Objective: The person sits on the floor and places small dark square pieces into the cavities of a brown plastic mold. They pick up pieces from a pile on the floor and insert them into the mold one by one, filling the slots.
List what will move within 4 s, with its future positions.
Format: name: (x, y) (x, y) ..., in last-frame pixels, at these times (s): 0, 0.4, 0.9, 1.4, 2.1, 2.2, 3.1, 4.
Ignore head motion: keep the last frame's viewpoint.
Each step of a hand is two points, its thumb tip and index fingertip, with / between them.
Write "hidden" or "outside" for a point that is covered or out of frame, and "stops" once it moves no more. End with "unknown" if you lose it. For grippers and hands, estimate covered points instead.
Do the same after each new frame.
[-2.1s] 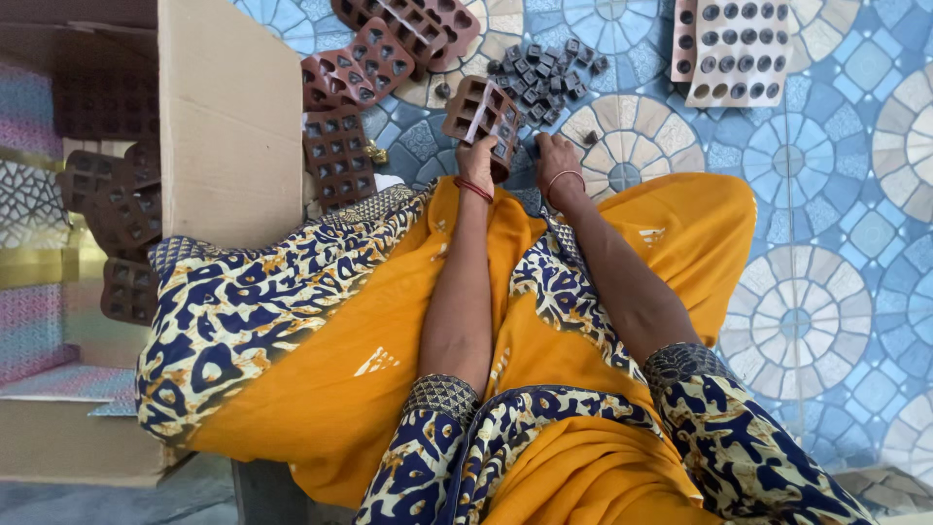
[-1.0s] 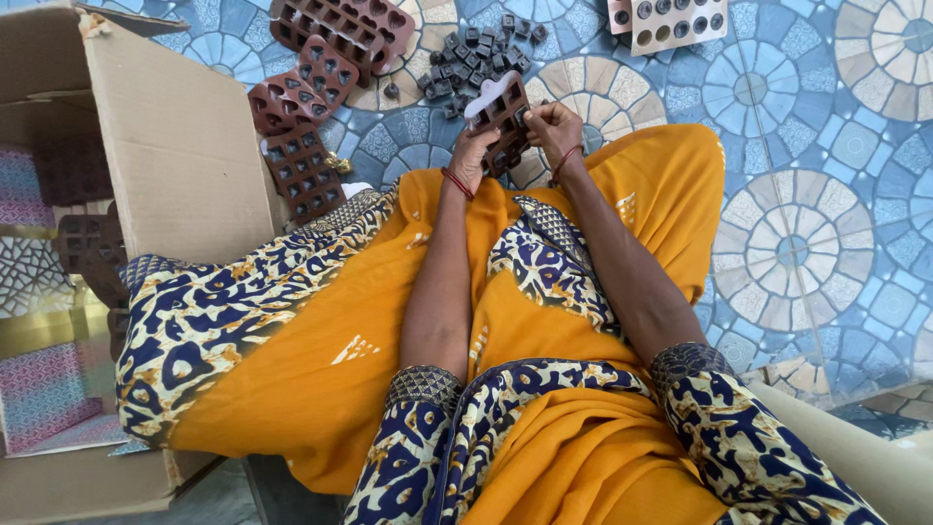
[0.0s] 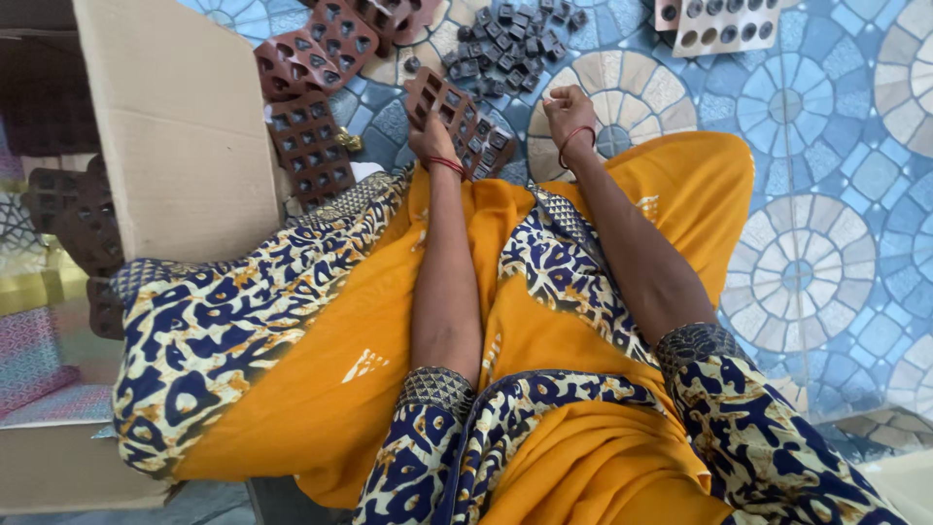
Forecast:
brown square-cavity mold: (458, 122) (469, 119) (485, 105) (517, 106) (523, 112) (496, 104) (463, 114) (504, 99)
small dark square piece: hidden hidden (540, 99) (528, 115) hidden hidden hidden hidden
small dark square piece: hidden hidden hidden hidden hidden hidden (515, 114) (497, 122)
left hand: (432, 108)/(423, 102) (448, 109)/(445, 106) (466, 97)/(470, 89) (503, 101)/(506, 90) (506, 104)/(512, 100) (473, 95)/(474, 89) (423, 100)/(432, 99) (478, 90)/(491, 86)
right hand: (546, 101)/(553, 97) (529, 118)/(534, 95) (540, 101)/(549, 91) (535, 120)/(546, 118) (538, 121)/(548, 130) (546, 117)/(551, 125) (505, 119)/(513, 101) (504, 129)/(507, 117)

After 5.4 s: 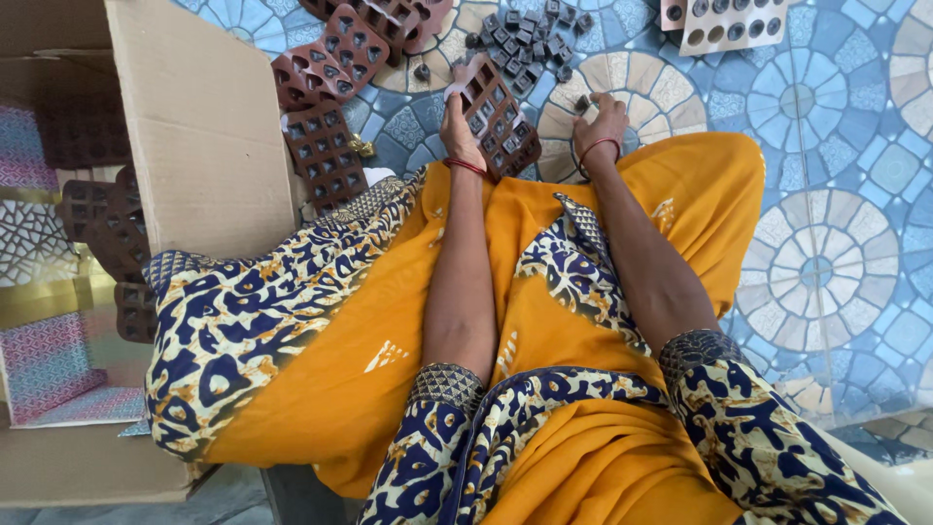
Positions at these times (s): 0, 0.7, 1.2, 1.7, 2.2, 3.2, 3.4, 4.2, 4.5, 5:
brown square-cavity mold: (493, 117) (498, 125) (494, 128) (508, 122) (521, 123) (535, 137) (536, 139) (507, 134) stops
small dark rounded piece: (582, 104) (561, 86) stops
small dark square piece: hidden hidden hidden (531, 82) (551, 94) (553, 101) hidden hidden hidden hidden
left hand: (453, 94)/(460, 89) (462, 100)/(464, 100) (445, 106)/(457, 103) (463, 99)/(468, 102) (488, 92)/(501, 89) (522, 106)/(535, 101) (521, 108)/(534, 109) (467, 112)/(466, 115) (471, 105)/(466, 106) (480, 110)/(472, 99)
right hand: (578, 121)/(593, 98) (555, 100)/(562, 93) (575, 104)/(579, 103) (535, 95)/(533, 66) (547, 110)/(560, 91) (559, 115)/(563, 103) (556, 114)/(566, 107) (539, 90)/(541, 83) (526, 91)/(528, 69) (532, 107)/(538, 95)

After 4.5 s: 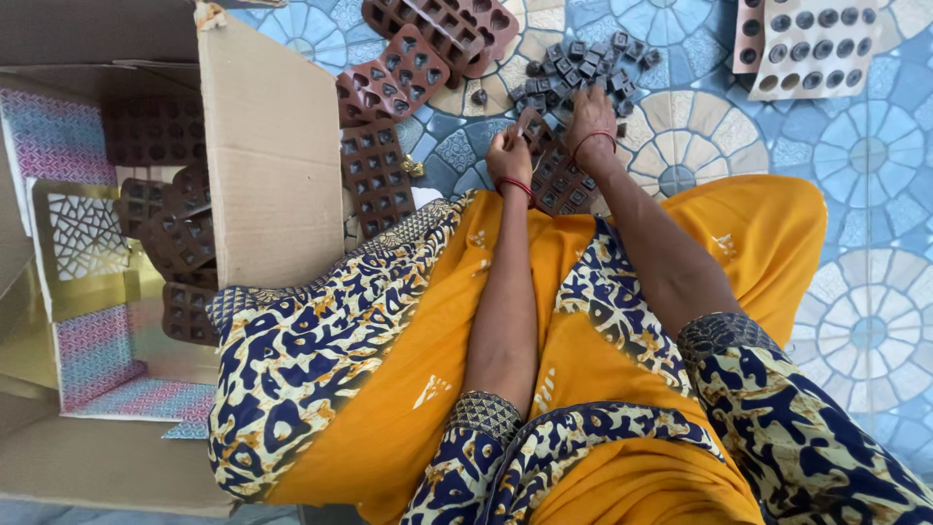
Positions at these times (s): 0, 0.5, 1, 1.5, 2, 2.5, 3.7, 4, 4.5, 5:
brown square-cavity mold: (553, 163) (548, 161) (549, 169) (548, 171) (550, 172) (549, 179) (563, 174) (557, 174) (557, 180) (558, 184)
small dark square piece: hidden (584, 123) (558, 147) (553, 151) hidden hidden hidden hidden hidden hidden
left hand: (517, 130)/(511, 130) (525, 135)/(518, 123) (534, 134)/(539, 127) (535, 131)/(539, 128) (532, 132)/(538, 128) (543, 136)/(548, 139) (554, 141)/(554, 139) (543, 134)/(539, 131) (550, 140)/(552, 136) (566, 146)/(571, 141)
right hand: (573, 117)/(577, 96) (580, 135)/(586, 122) (562, 154)/(568, 148) (558, 157)/(564, 155) (552, 162)/(567, 157) (552, 157)/(572, 164) (579, 144)/(589, 144) (576, 153)/(591, 144) (568, 165)/(580, 155) (568, 159)/(584, 157)

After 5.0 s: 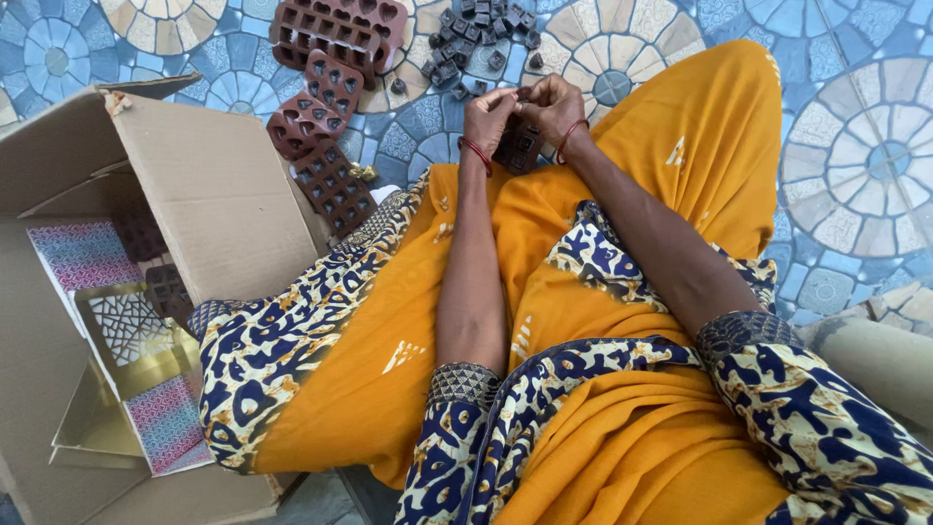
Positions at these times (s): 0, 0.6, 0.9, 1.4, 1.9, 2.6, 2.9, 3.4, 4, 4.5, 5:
brown square-cavity mold: (519, 134) (521, 125) (516, 123) (477, 130) (480, 123) (500, 109) (508, 120) (507, 126) stops
small dark square piece: hidden hidden hidden hidden (512, 89) (490, 112) hidden hidden hidden hidden hidden
left hand: (513, 93)/(518, 88) (504, 90)/(509, 89) (478, 95)/(471, 95) (421, 120)/(430, 127) (429, 106)/(435, 96) (478, 85)/(489, 77) (490, 91)/(503, 88) (490, 80)/(516, 89) (477, 99)/(486, 94) (478, 112)/(480, 101) (475, 110)/(476, 102)
right hand: (517, 105)/(532, 97) (520, 100)/(531, 101) (536, 81)/(540, 84) (503, 89)/(499, 71) (510, 87)/(517, 81) (497, 113)/(495, 103) (504, 126)/(500, 119) (506, 119)/(522, 115) (529, 98)/(534, 93) (531, 119)/(543, 83) (518, 118)/(526, 116)

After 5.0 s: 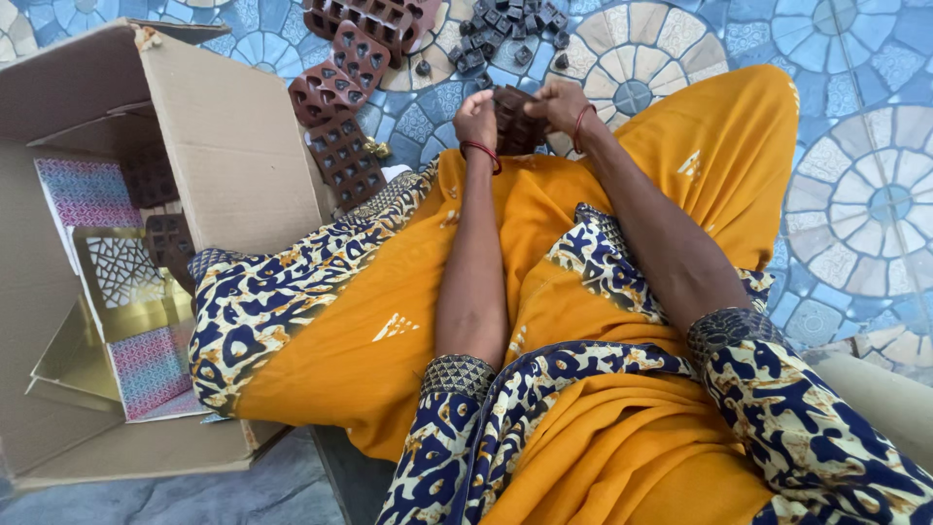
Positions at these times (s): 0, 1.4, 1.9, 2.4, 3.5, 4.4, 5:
brown square-cavity mold: (516, 120) (478, 48) (488, 56) (488, 64) (549, 91) (565, 85) (573, 97)
small dark square piece: hidden hidden hidden hidden (541, 101) (560, 94) hidden
left hand: (487, 95)/(489, 88) (442, 47)/(450, 38) (446, 53)/(456, 44) (451, 63)/(459, 54) (523, 66)/(535, 71) (555, 77)/(558, 58) (553, 81)/(562, 70)
right hand: (530, 109)/(537, 108) (568, 159)/(577, 152) (550, 155)/(550, 140) (553, 143)/(554, 135) (549, 102)/(555, 94) (572, 81)/(578, 90) (577, 93)/(586, 77)

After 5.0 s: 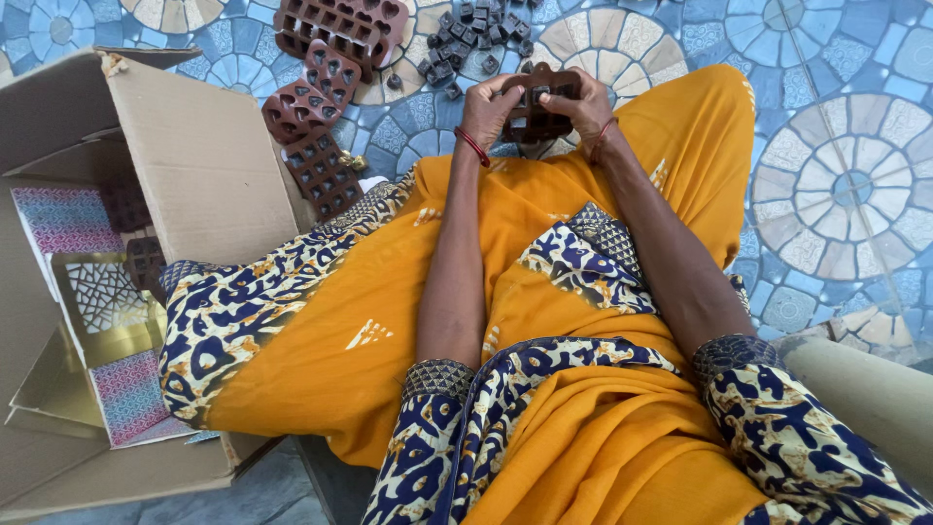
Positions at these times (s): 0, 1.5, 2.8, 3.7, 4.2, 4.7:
brown square-cavity mold: (539, 105) (551, 111) (545, 105) (452, 70) (452, 65) (508, 78)
left hand: (520, 91)/(528, 80) (526, 94)/(522, 74) (526, 102)/(528, 91) (432, 75)/(440, 62) (419, 71)/(433, 55) (496, 78)/(500, 72)
right hand: (542, 101)/(550, 85) (557, 93)/(563, 81) (560, 82)/(566, 69) (507, 166)/(506, 128) (521, 157)/(523, 145) (525, 87)/(524, 74)

